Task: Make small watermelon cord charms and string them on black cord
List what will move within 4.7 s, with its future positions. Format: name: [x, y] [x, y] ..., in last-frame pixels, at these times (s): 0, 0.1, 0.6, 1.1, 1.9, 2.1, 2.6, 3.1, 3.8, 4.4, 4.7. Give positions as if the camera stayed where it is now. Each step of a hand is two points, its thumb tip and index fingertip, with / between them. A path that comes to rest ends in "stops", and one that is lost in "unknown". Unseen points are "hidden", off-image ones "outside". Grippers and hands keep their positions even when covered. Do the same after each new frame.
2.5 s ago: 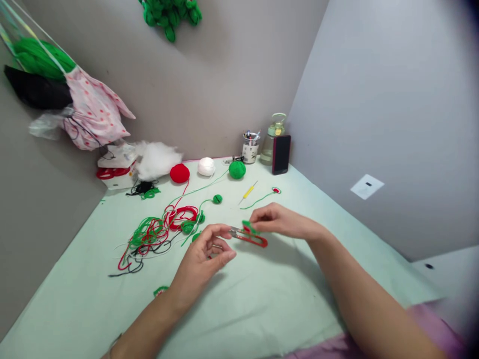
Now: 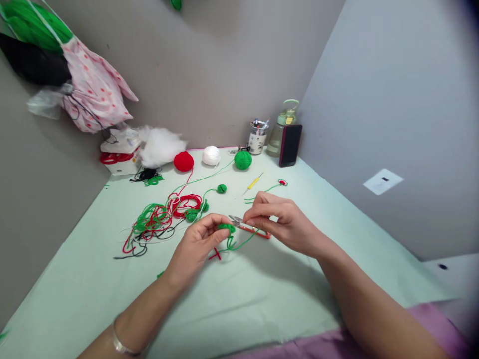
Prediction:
green-edged crocheted watermelon slice with yarn tails: [226, 229] [226, 229] [230, 234] [222, 231] [211, 216] [212, 217] [221, 225] [227, 231] [227, 227] stops
silver yarn needle: [239, 223] [240, 223] [237, 229] hidden hidden hidden [229, 216] hidden hidden [238, 226] [240, 226]
left hand: [230, 228]/[231, 226] [231, 229]/[232, 228] [234, 232]/[234, 233] [233, 228]/[228, 230] [216, 215]/[211, 214] [217, 216]/[213, 214] [228, 226]/[217, 222] [231, 231]/[227, 222] [228, 231]/[223, 231] [223, 229]/[219, 228] [222, 232]/[218, 232]
right hand: [250, 220]/[243, 226] [250, 220]/[243, 227] [241, 228]/[239, 229] [240, 231]/[232, 236] [326, 198]/[323, 211] [311, 193]/[303, 197] [246, 222]/[226, 223] [243, 226]/[227, 230] [237, 230]/[236, 232] [242, 227]/[252, 239] [246, 227]/[257, 238]

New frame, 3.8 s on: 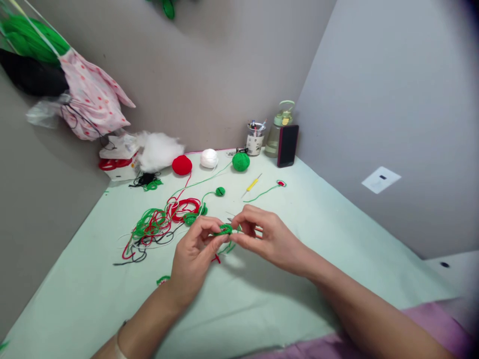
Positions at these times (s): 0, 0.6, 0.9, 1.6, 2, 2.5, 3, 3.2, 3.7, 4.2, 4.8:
green-edged crocheted watermelon slice with yarn tails: [225, 230] [222, 228] [222, 230] [223, 233] [219, 232] [222, 233] [225, 236] [225, 236] [227, 241] [229, 241] [221, 239]
left hand: [225, 235]/[220, 235] [220, 233]/[216, 232] [219, 235]/[215, 236] [218, 237]/[229, 229] [221, 232]/[217, 229] [229, 234]/[225, 230] [231, 236]/[230, 236] [231, 237]/[230, 237] [232, 241]/[233, 240] [231, 240]/[231, 238] [232, 234]/[227, 237]
right hand: [234, 233]/[234, 235] [238, 231]/[249, 242] [242, 230]/[254, 241] [247, 231]/[260, 244] [250, 219]/[236, 208] [250, 217]/[241, 224] [249, 221]/[241, 230] [251, 220]/[241, 229] [248, 225]/[240, 233] [239, 229]/[234, 232] [233, 237]/[226, 239]

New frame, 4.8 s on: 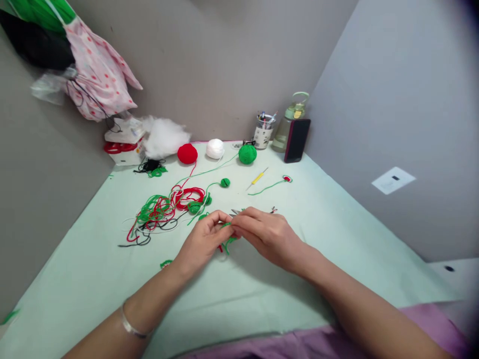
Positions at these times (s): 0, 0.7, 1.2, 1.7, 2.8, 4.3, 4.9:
green-edged crocheted watermelon slice with yarn tails: [227, 227] [222, 227] [235, 228] [236, 229] [236, 234] [235, 227] [226, 229]
silver yarn needle: hidden hidden [249, 220] [246, 224] [244, 228] [237, 220] hidden
left hand: [239, 224]/[233, 226] [231, 229]/[225, 225] [239, 228]/[241, 228] [239, 229]/[243, 230] [243, 232]/[242, 231] [240, 226]/[238, 225] [239, 234]/[230, 230]
right hand: [239, 226]/[231, 228] [280, 193]/[278, 205] [261, 211]/[256, 217] [258, 215]/[250, 224] [251, 220]/[244, 229] [246, 217]/[239, 222] [239, 229]/[236, 236]

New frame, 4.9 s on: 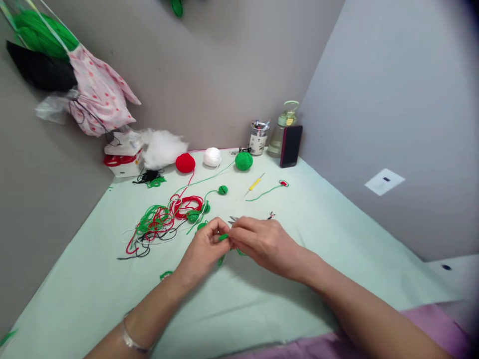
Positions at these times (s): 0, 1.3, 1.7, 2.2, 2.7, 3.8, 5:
green-edged crocheted watermelon slice with yarn tails: [224, 237] [235, 238] [237, 241] [239, 244] [239, 249] [227, 244] [235, 241]
silver yarn needle: hidden [248, 228] [247, 231] [246, 236] [245, 242] hidden [251, 218]
left hand: [238, 242]/[228, 238] [237, 237]/[239, 234] [239, 238]/[240, 238] [241, 243]/[243, 242] [242, 248]/[241, 244] [233, 250]/[222, 241] [241, 244]/[236, 238]
right hand: [237, 237]/[234, 244] [259, 222]/[253, 231] [256, 224]/[251, 232] [255, 230]/[248, 236] [253, 235]/[248, 241] [240, 235]/[236, 242] [256, 215]/[256, 221]

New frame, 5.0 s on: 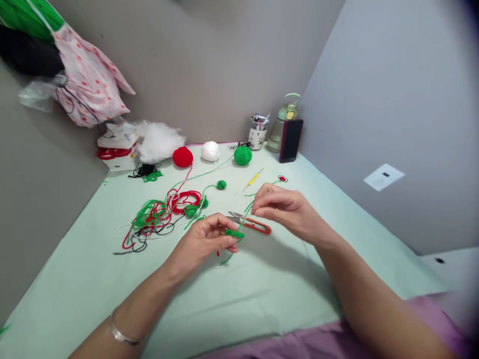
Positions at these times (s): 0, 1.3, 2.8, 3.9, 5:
silver yarn needle: [251, 212] [243, 232] [293, 169] [242, 227] [236, 218]
left hand: [240, 239]/[235, 232] [239, 239]/[245, 239] [242, 239]/[235, 235] [239, 236]/[240, 235] [236, 227]/[234, 230]
right hand: [256, 210]/[256, 216] [249, 227]/[246, 233] [293, 172]/[292, 178] [250, 225]/[244, 230] [242, 218]/[236, 219]

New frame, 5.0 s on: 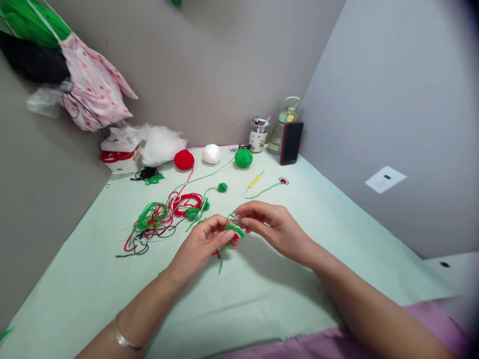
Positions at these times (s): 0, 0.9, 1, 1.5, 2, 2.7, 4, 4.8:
green-edged crocheted watermelon slice with yarn tails: [235, 232] [237, 236] [235, 234] [236, 230] [237, 232] [239, 236] [240, 243] [238, 240]
silver yarn needle: [237, 220] [298, 180] [289, 187] [243, 223] [243, 223] [243, 227] [245, 233] [240, 230]
left hand: [237, 229]/[235, 232] [242, 235]/[237, 233] [240, 234]/[233, 229] [235, 227]/[235, 225] [236, 230]/[236, 229] [237, 233]/[238, 234] [240, 239]/[240, 241] [239, 235]/[238, 239]
right hand: [242, 220]/[237, 221] [297, 179]/[297, 186] [285, 188]/[283, 194] [257, 216]/[249, 224] [257, 216]/[250, 224] [255, 218]/[250, 226] [256, 222]/[251, 232] [244, 227]/[239, 230]

